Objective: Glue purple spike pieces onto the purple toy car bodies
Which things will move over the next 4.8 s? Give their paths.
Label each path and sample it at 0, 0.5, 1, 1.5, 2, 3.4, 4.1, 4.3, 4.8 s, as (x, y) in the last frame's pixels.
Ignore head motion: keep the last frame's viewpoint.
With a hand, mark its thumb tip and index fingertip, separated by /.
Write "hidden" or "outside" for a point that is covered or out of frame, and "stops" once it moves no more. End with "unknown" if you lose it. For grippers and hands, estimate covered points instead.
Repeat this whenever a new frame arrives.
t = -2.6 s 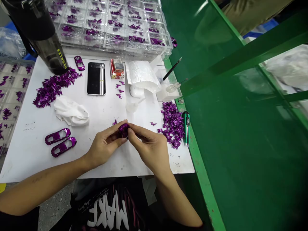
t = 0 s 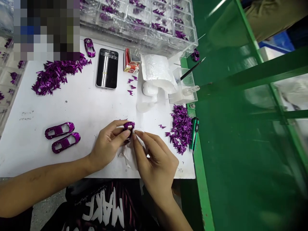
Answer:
purple toy car body: (128, 132) (127, 129) (124, 131) (137, 174) (135, 171) (133, 138) (132, 134) (130, 134) (125, 132)
white wiping cloth: (132, 151) (156, 171) (67, 105) stops
small purple spike piece: hidden hidden hidden (126, 121) (126, 128) (155, 141) (139, 131) (137, 130) hidden
left hand: (133, 131)/(132, 125) (130, 125)/(128, 120) (130, 125)/(132, 121) (155, 185)/(149, 179) (143, 175)/(146, 173) (138, 132)/(139, 128) (138, 126)/(138, 124) (136, 126)/(137, 124) (132, 121)/(129, 122)
right hand: (135, 138)/(131, 132) (160, 163)/(180, 163) (130, 118)/(122, 103) (126, 122)/(123, 118) (128, 129)/(125, 124) (156, 144)/(153, 137) (138, 140)/(141, 127) (135, 140)/(139, 127) (128, 137)/(127, 123)

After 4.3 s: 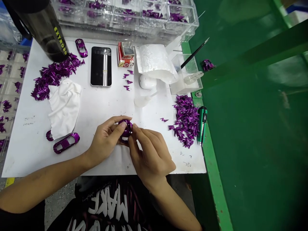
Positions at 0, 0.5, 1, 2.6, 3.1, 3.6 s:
purple toy car body: (125, 130) (120, 129) (120, 132) (121, 178) (119, 177) (125, 200)
left hand: (130, 122)/(132, 120) (125, 118)/(124, 118) (126, 118)/(124, 119) (134, 190)/(132, 181) (132, 189)/(127, 180) (138, 220)/(135, 186)
right hand: (131, 136)/(130, 122) (124, 134)/(120, 120) (117, 128)/(118, 120) (115, 180)/(118, 171) (109, 178)/(121, 171) (118, 200)/(123, 192)

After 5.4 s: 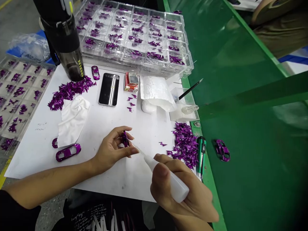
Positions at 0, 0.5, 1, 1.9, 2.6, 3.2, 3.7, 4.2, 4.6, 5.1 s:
purple toy car body: (126, 139) (126, 141) (126, 142) (133, 145) (127, 146) (125, 147) (129, 152) (127, 151) (122, 149) (122, 148)
translucent white glue bottle: (166, 178) (174, 179) (171, 130) (165, 117) stops
small purple spike piece: hidden hidden hidden (88, 91) (134, 144) (131, 146) hidden hidden hidden hidden
left hand: (139, 150)/(132, 130) (139, 150)/(132, 130) (133, 145)/(133, 130) (132, 155)/(132, 145) (132, 152)/(133, 134) (138, 156)/(135, 139) (136, 162)/(136, 129) (135, 161)/(135, 143) (122, 151)/(125, 150) (120, 151)/(126, 148)
right hand: (145, 165)/(145, 172) (149, 159)/(157, 176) (167, 127)/(161, 122) (84, 91)/(87, 90) (133, 148)/(140, 148) (132, 152)/(130, 144) (131, 156)/(130, 149) (175, 127)/(172, 124) (302, 123)/(299, 106) (145, 140)/(145, 134)

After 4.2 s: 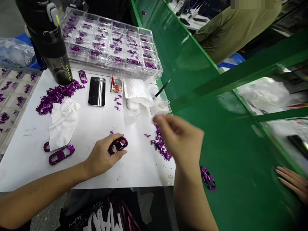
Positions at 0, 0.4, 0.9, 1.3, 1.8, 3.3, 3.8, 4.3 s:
purple toy car body: (118, 146) (114, 144) (114, 144) (112, 142) (112, 143) hidden hidden hidden
purple toy car body: (208, 178) (208, 178) (208, 178) (208, 178) (208, 178) (208, 178) (197, 183) (191, 186)
white wiping cloth: (64, 123) (64, 123) (64, 123) (64, 123) (64, 123) (67, 110) (124, 64) (137, 72)
thin metal needle: hidden hidden (125, 138) (124, 134) (147, 129) hidden hidden hidden
left hand: (126, 151)/(124, 136) (114, 145)/(117, 144) (112, 146)/(117, 142) (114, 146)/(115, 139) (115, 146)/(115, 141) (73, 126)/(70, 121) (141, 44)/(135, 41) (159, 133)/(144, 137)
right hand: (153, 118)/(151, 117) (217, 103)/(216, 94) (132, 132)/(131, 125) (132, 132)/(132, 125) (187, 129)/(199, 119) unknown

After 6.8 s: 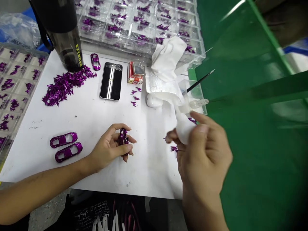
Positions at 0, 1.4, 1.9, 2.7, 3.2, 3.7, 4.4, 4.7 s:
purple toy car body: (124, 142) (123, 145) (122, 145) (121, 147) (123, 146) (121, 161) (107, 217) (107, 208)
small purple spike piece: hidden (133, 142) (126, 139) hidden hidden hidden hidden hidden
left hand: (135, 145)/(130, 130) (124, 131)/(128, 131) (123, 133)/(127, 132) (129, 140)/(132, 139) (130, 139)/(132, 137) (128, 144)/(129, 142) outside/(117, 209) (121, 225)/(118, 207)

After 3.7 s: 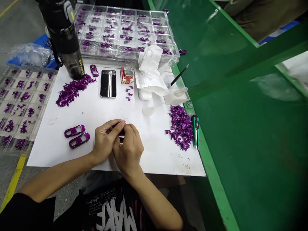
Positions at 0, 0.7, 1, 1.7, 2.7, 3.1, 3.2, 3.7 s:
purple toy car body: (122, 135) (116, 186) (116, 181) (114, 173) (138, 198) (155, 204) (153, 202) (149, 154)
left hand: (125, 122)/(126, 122) (127, 194)/(124, 181) (128, 189)/(126, 181) (123, 181)/(118, 173) unknown
right hand: (121, 129)/(117, 124) (118, 186)/(116, 174) (118, 180)/(114, 172) (109, 171)/(118, 165) (143, 189)/(141, 170) (162, 199)/(154, 176) (159, 193)/(151, 173) (150, 148)/(146, 137)

